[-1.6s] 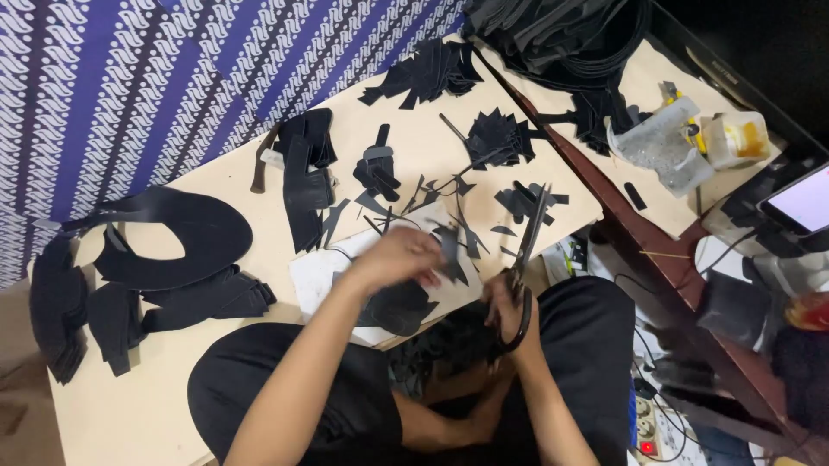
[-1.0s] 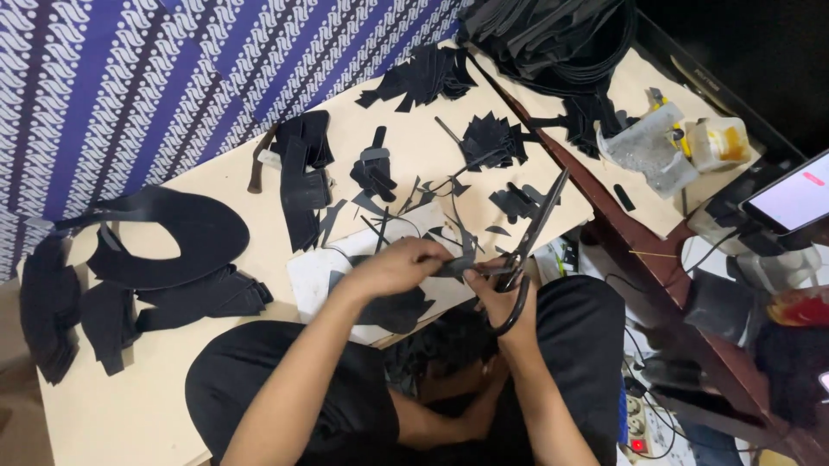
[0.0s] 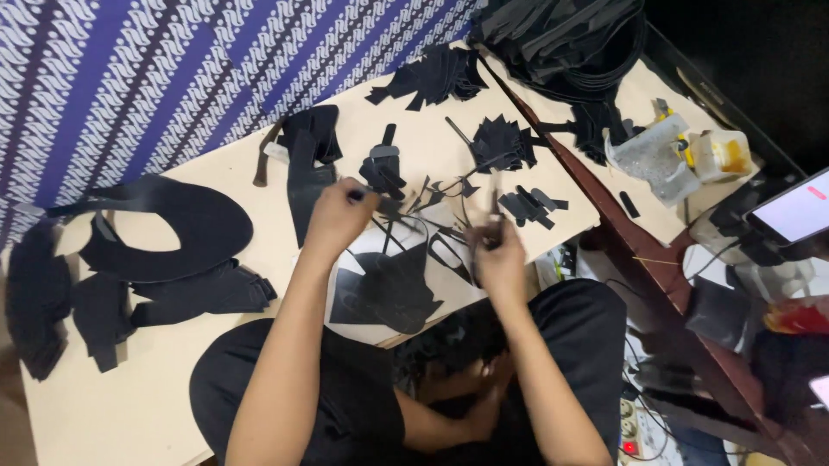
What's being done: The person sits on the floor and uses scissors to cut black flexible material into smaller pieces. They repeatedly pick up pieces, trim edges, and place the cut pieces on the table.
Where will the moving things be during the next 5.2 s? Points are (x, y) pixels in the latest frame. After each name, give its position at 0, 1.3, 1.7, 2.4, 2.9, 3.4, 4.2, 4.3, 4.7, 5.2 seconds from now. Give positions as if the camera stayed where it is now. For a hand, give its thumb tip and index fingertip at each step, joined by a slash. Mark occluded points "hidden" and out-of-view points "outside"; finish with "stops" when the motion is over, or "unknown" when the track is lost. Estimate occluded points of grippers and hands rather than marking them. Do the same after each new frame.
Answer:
large black scissors: (494, 223) (478, 274) (517, 334) (472, 312) (468, 296) (475, 299) (475, 304) stops
small black strip of material: (359, 198) (386, 199) (413, 208) (442, 203) (455, 211) (460, 215) stops
left hand: (381, 202)/(376, 201) (381, 196)/(368, 194) (414, 190)/(406, 187) (447, 221)/(450, 193) (456, 232)/(457, 204) (460, 234)/(460, 205) stops
right hand: (467, 232)/(482, 229) (484, 295)/(497, 278) (508, 363)/(525, 357) (467, 340)/(453, 337) (473, 338)/(448, 322) (478, 336)/(459, 330) (477, 338)/(460, 340) (480, 340)/(453, 332) (477, 335)/(461, 338) (469, 330)/(464, 342)

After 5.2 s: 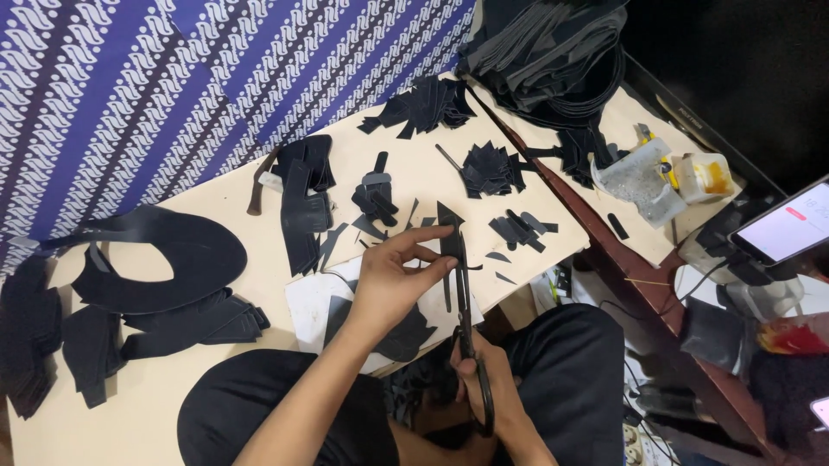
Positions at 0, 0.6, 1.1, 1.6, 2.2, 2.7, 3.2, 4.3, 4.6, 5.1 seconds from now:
small black strip of material: (451, 239) (452, 242) (458, 248) (452, 255) (459, 276) (455, 262) (446, 259) (440, 251) (449, 256) (444, 250)
left hand: (453, 261)/(451, 230) (455, 264)/(451, 226) (462, 269)/(456, 229) (447, 241)/(442, 249) (461, 263)/(452, 278) (451, 256)/(450, 269) (442, 253)/(444, 262) (443, 256)/(435, 243) (453, 263)/(445, 252) (445, 257)/(435, 245)
right hand: (460, 357)/(457, 368) (465, 363)/(455, 367) (461, 345)/(467, 366) (453, 349)/(460, 371) (481, 351)/(456, 364) (476, 354)/(456, 370) (478, 360)/(463, 381) (451, 354)/(444, 369) (465, 354)/(448, 362) (463, 355)/(448, 365)

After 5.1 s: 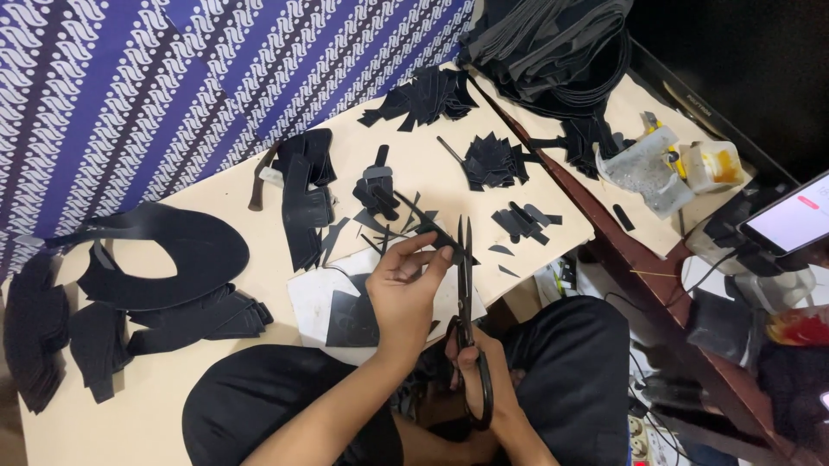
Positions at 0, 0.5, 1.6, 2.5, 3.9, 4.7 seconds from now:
small black strip of material: (444, 243) (441, 233) (451, 241) (446, 252) (446, 261) (429, 268)
left hand: (446, 251)/(436, 239) (442, 247)/(435, 221) (450, 258)/(447, 225) (440, 237)/(437, 253) (446, 251)/(445, 260) (457, 264)/(449, 277)
right hand: (464, 349)/(450, 359) (464, 355)/(455, 367) (464, 347)/(459, 362) (445, 345)/(458, 372) (469, 361)/(455, 376) (478, 359)/(439, 354)

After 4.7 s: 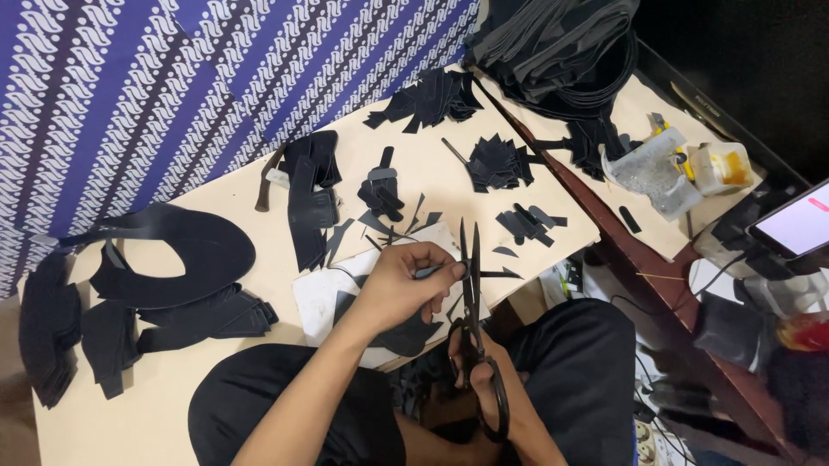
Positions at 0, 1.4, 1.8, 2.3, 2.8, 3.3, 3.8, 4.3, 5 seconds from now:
large black scissors: (473, 326) (471, 329) (471, 330) (471, 329) (499, 307) (508, 302) (503, 305) (484, 283) (488, 293)
small black strip of material: (434, 271) (435, 248) (434, 248) (437, 246) (395, 238) (380, 203) (381, 200) hidden hidden
rounded black piece of material: (409, 333) (409, 333) (409, 333) (409, 333) (409, 333) (409, 333) (401, 318) (415, 352) (367, 250)
left hand: (462, 267)/(455, 280) (455, 258)/(436, 278) (454, 258)/(437, 278) (452, 256)/(431, 275) (406, 242)/(409, 247) (393, 208)/(375, 207) (399, 296)/(396, 258) (430, 315)/(449, 255) (423, 236)/(427, 209)
right hand: (482, 362)/(444, 357) (485, 363)/(449, 363) (481, 359)/(448, 361) (486, 358)/(462, 369) (506, 323)/(483, 349) (508, 314)/(498, 344) (494, 314)/(494, 342) (438, 317)/(464, 306) (488, 326)/(455, 305)

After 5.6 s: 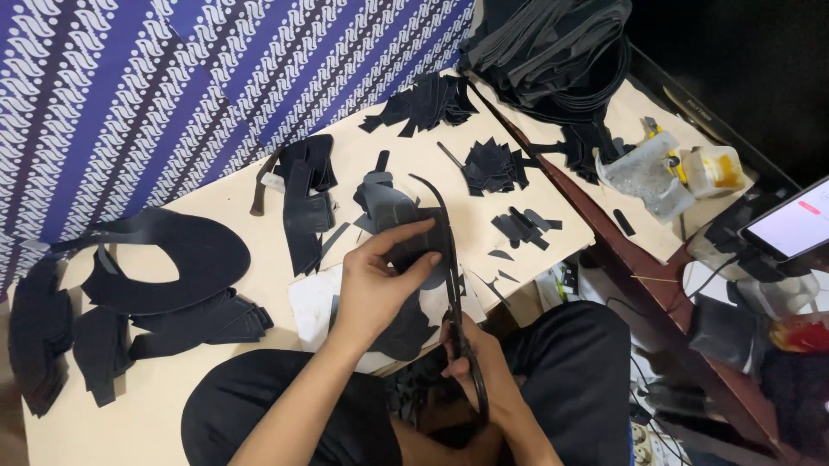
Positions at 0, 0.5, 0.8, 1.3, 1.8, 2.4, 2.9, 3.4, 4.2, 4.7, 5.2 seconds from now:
large black scissors: (457, 321) (457, 328) (459, 328) (458, 327) (472, 323) (474, 316) (483, 313) (482, 319) (471, 325) (464, 327) (456, 319)
rounded black piece of material: hidden hidden hidden hidden (413, 250) hidden hidden hidden hidden (453, 219) (408, 236)
left hand: (433, 255)/(431, 226) (433, 259)/(430, 228) (434, 260)/(432, 231) (432, 257)/(430, 227) (457, 277)/(456, 245) (450, 280)/(457, 226) (455, 290)/(468, 225) (432, 275)/(426, 198) (408, 250)/(394, 179) (426, 246)/(394, 224) (440, 261)/(427, 235)
right hand: (455, 357)/(439, 344) (454, 360)/(435, 342) (436, 338)/(445, 356) (453, 366)/(463, 364) (465, 343)/(462, 352) (480, 355)/(455, 355) (500, 339)/(468, 319) (502, 351)/(464, 364) (484, 356)/(466, 375) (471, 348)/(446, 375) (450, 339)/(435, 345)

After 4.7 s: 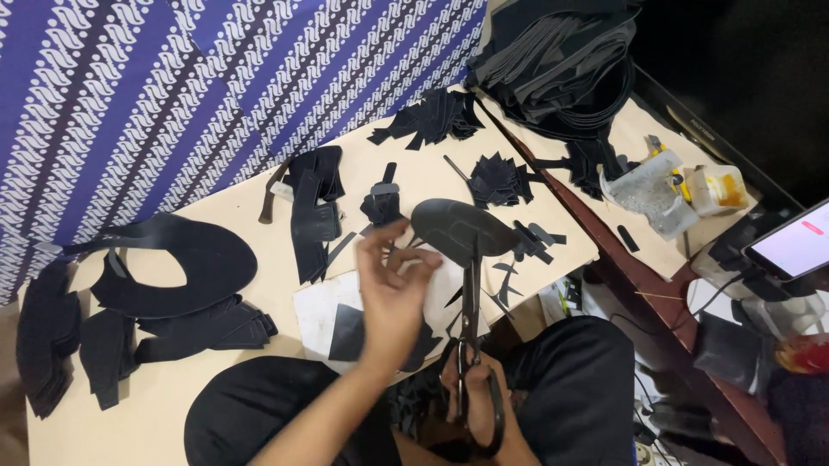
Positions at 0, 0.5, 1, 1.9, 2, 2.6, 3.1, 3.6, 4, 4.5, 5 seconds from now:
large black scissors: (468, 339) (459, 331) (460, 340) (458, 340) (458, 340) (466, 320) (458, 327) (457, 326) (457, 331) (456, 333) (458, 326)
rounded black piece of material: (462, 232) (458, 242) (465, 245) (457, 244) (456, 244) (470, 261) (463, 277) (457, 272) (449, 273) (444, 274) (434, 275)
left hand: (432, 257)/(401, 235) (445, 272)/(433, 247) (438, 264)/(431, 234) (436, 261)/(433, 229) (436, 261)/(433, 229) (448, 276)/(453, 247) (444, 267)/(437, 285) (438, 257)/(437, 274) (435, 256)/(434, 270) (440, 261)/(436, 275) (441, 266)/(436, 273)
right hand: (475, 360)/(448, 387) (453, 351)/(438, 357) (456, 367)/(443, 377) (442, 352)/(451, 382) (445, 354)/(451, 382) (469, 350)/(451, 364) (466, 359)/(436, 366) (465, 351)/(442, 369) (465, 354)/(449, 379) (460, 355)/(443, 379) (472, 349)/(446, 373)

